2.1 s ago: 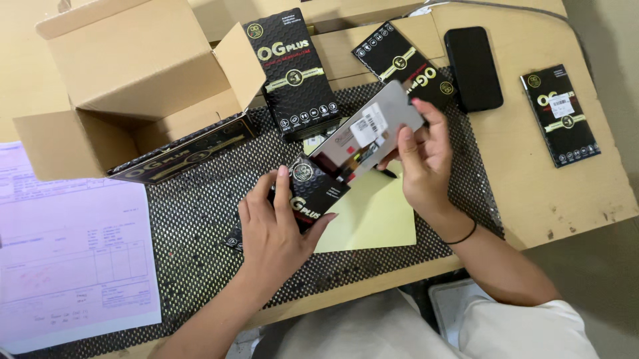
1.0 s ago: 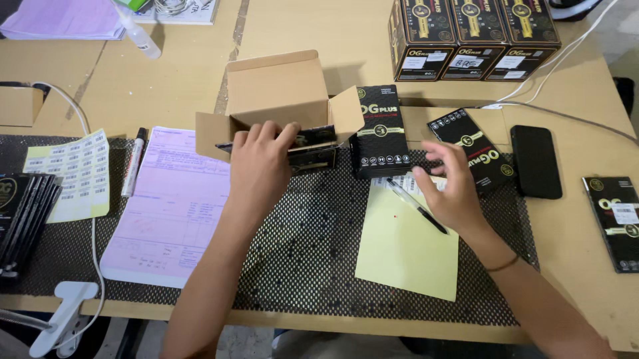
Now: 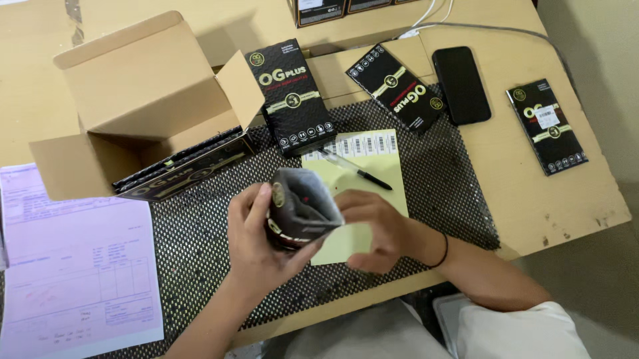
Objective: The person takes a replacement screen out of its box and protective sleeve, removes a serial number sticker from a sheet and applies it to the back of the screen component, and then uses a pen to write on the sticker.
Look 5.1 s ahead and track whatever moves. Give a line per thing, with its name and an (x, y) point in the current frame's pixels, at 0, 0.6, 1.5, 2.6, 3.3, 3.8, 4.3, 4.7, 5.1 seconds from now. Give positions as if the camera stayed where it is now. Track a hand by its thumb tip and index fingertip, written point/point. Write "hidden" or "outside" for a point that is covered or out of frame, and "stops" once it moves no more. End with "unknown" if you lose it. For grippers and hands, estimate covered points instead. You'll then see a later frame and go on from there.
black OG Plus bubble sleeve: (300, 209) (311, 199) (271, 213) stops
phone screen with silver back and orange flex cable: hidden (351, 161) (325, 178) (271, 159) (320, 161) (327, 157) (323, 157) (320, 158) (332, 149)
left hand: (320, 232)/(263, 184) (321, 223)/(300, 179) (300, 219)/(310, 199) (303, 218)/(277, 187) (347, 245)/(343, 225) (321, 238)/(338, 236) (334, 238)/(338, 225) (342, 234)/(339, 216) (333, 235)/(335, 227)
right hand: (344, 264)/(322, 220) (369, 160)/(365, 171) (331, 198)/(337, 178) (386, 302)/(340, 266) (341, 218)/(336, 211) (343, 210)/(338, 205) (335, 212)/(331, 210) (332, 212)/(328, 210) (337, 202)/(334, 197)

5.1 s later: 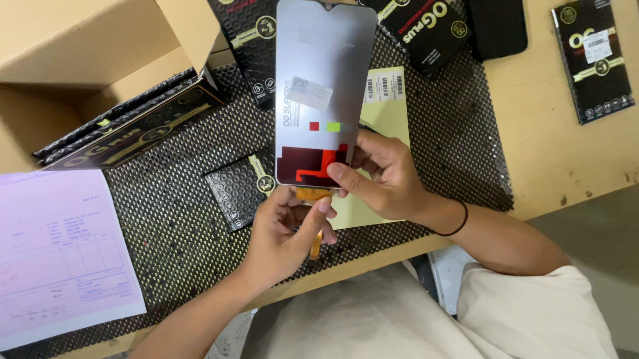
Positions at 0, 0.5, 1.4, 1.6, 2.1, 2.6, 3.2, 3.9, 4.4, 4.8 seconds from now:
phone screen with silver back and orange flex cable: (321, 96) (357, 60) (336, 79) (336, 80) (298, 121) (292, 183) (295, 157) (264, 132) (330, 145) (259, 111)
clear OG Plus protective film: hidden hidden hidden hidden hidden hidden hidden (264, 132) (330, 145) (290, 174)
left hand: (325, 204)/(327, 194) (336, 220)/(328, 185) (336, 268)/(348, 263) (338, 278)/(347, 269) (330, 225)/(333, 221) (317, 248)/(315, 226) (298, 216)/(315, 195) (206, 156)/(213, 151) (333, 202)/(326, 182) (295, 180)/(278, 160)
right hand: (329, 168)/(325, 160) (364, 118)/(355, 114) (349, 125)/(341, 119) (349, 126)/(339, 121) (328, 174)/(312, 165) (328, 209)/(313, 215) (324, 223)/(316, 212) (353, 123)/(349, 113) (373, 93)/(374, 88) (338, 206)/(337, 210)

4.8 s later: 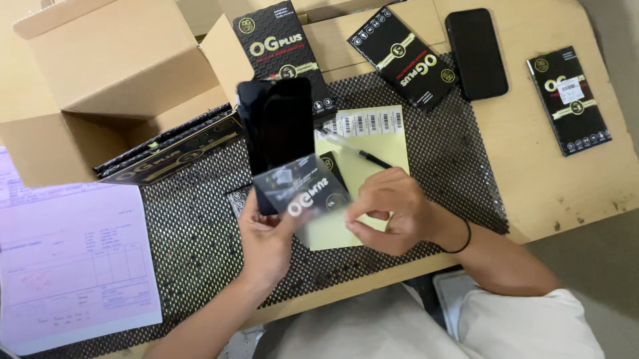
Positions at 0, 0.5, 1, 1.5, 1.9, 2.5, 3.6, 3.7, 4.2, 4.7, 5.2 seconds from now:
phone screen with silver back and orange flex cable: (280, 142) (265, 144) (298, 159) (302, 163) (299, 165) (281, 150) (337, 210) (339, 207) (342, 213) (333, 187) (328, 149)
clear OG Plus protective film: (305, 192) (362, 208) (364, 213) (368, 215) (363, 216) (353, 199) (335, 191) (335, 190) (336, 197) (347, 193) (345, 176)
left hand: (308, 200)/(293, 183) (301, 211)/(264, 173) (313, 227)/(288, 188) (314, 229)/(294, 184) (313, 230)/(292, 188) (306, 222)/(281, 180) (288, 205)/(310, 207) (289, 204)/(307, 206) (274, 202)/(299, 219) (289, 200)/(314, 202) (283, 194)/(299, 175)
right hand: (345, 221)/(343, 224) (428, 166)/(433, 164) (432, 170)/(434, 168) (433, 175)/(435, 172) (430, 176)/(431, 172) (416, 155)/(417, 155) (390, 149)/(398, 155) (394, 150)/(402, 156) (401, 157)/(410, 160) (403, 152)/(411, 155) (414, 166)/(419, 163)

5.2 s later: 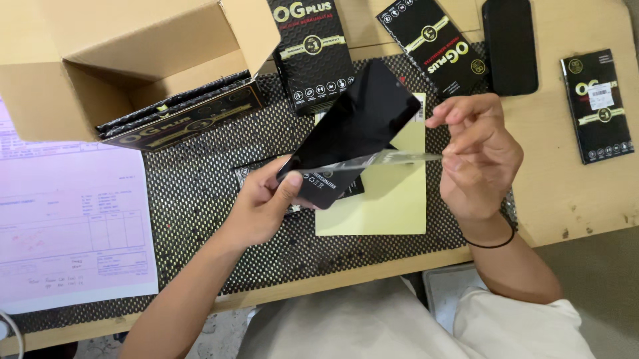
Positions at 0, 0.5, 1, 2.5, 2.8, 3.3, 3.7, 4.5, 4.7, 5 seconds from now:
phone screen with silver back and orange flex cable: (351, 133) (350, 128) (351, 141) (356, 148) (355, 157) (368, 188) (343, 167) (361, 131) stops
clear OG Plus protective film: (367, 163) (384, 180) (374, 157) (359, 149) (355, 157) hidden hidden hidden hidden hidden
left hand: (299, 175)/(317, 157) (320, 199)/(323, 159) (331, 202)/(335, 178) (322, 192)/(333, 167) (317, 193)/(328, 165) (341, 218)/(361, 200) (351, 227)/(340, 176) (337, 213)/(367, 215) (346, 220)/(361, 212) (351, 223)/(352, 210)
right hand: (445, 159)/(450, 156) (460, 146)/(461, 148) (452, 132)/(451, 136) (422, 106)/(413, 87) (413, 134)/(402, 126) (370, 154)/(385, 163) (358, 185)/(359, 191) (374, 150)/(363, 158) (371, 156)/(365, 168) (370, 156)/(362, 169)

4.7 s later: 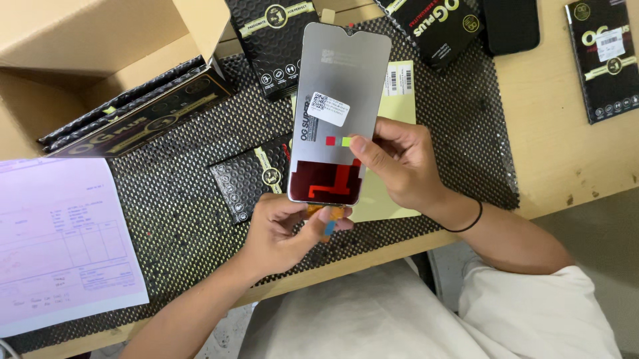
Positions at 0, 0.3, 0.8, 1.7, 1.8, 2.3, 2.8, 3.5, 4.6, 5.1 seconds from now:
phone screen with silver back and orange flex cable: (337, 116) (338, 112) (399, 57) (379, 65) (377, 67) (304, 145) (282, 162) (290, 163) (294, 165) (324, 175)
white barcode serial sticker: hidden hidden hidden hidden hidden (409, 80) (409, 81) (409, 80) (426, 79) (324, 176)
left hand: (331, 215)/(348, 205) (339, 215)/(339, 201) (341, 212)/(344, 186) (348, 268)/(356, 252) (349, 270)/(355, 251) (279, 179)/(273, 141) (261, 171)/(264, 153) (272, 174)/(273, 161) (277, 175)/(279, 164) (318, 196)/(307, 180)
right hand: (354, 141)/(349, 154) (352, 140)/(346, 156) (413, 75)/(402, 93) (395, 77)/(383, 86) (395, 79)/(378, 69) (325, 171)/(324, 176) (408, 77)/(410, 71) (410, 74)/(404, 67) (426, 82)/(444, 68) (332, 166)/(341, 157)

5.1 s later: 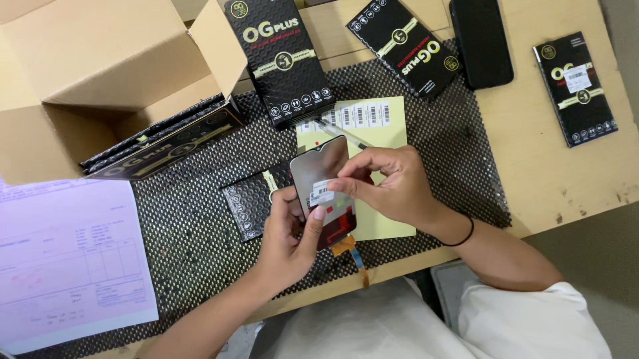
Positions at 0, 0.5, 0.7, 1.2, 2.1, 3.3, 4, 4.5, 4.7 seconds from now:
phone screen with silver back and orange flex cable: (324, 193) (321, 195) (312, 204) (290, 197) (311, 196) (317, 205) stops
white barcode serial sticker: (323, 188) (321, 183) (310, 194) (285, 182) (303, 191) (312, 203) stops
black and clear pen: (344, 135) (344, 135) (344, 135) (355, 144) (389, 190) (387, 202) stops
left hand: (320, 213)/(309, 198) (315, 207)/(305, 206) (310, 193)/(303, 194) (268, 190)/(272, 168) (316, 211)/(298, 181) (328, 229)/(307, 218) stops
right hand: (331, 183)/(339, 176) (338, 169)/(344, 145) (330, 189)/(334, 164) (360, 157)/(358, 133) (332, 199)/(349, 195) (336, 193)/(361, 202) stops

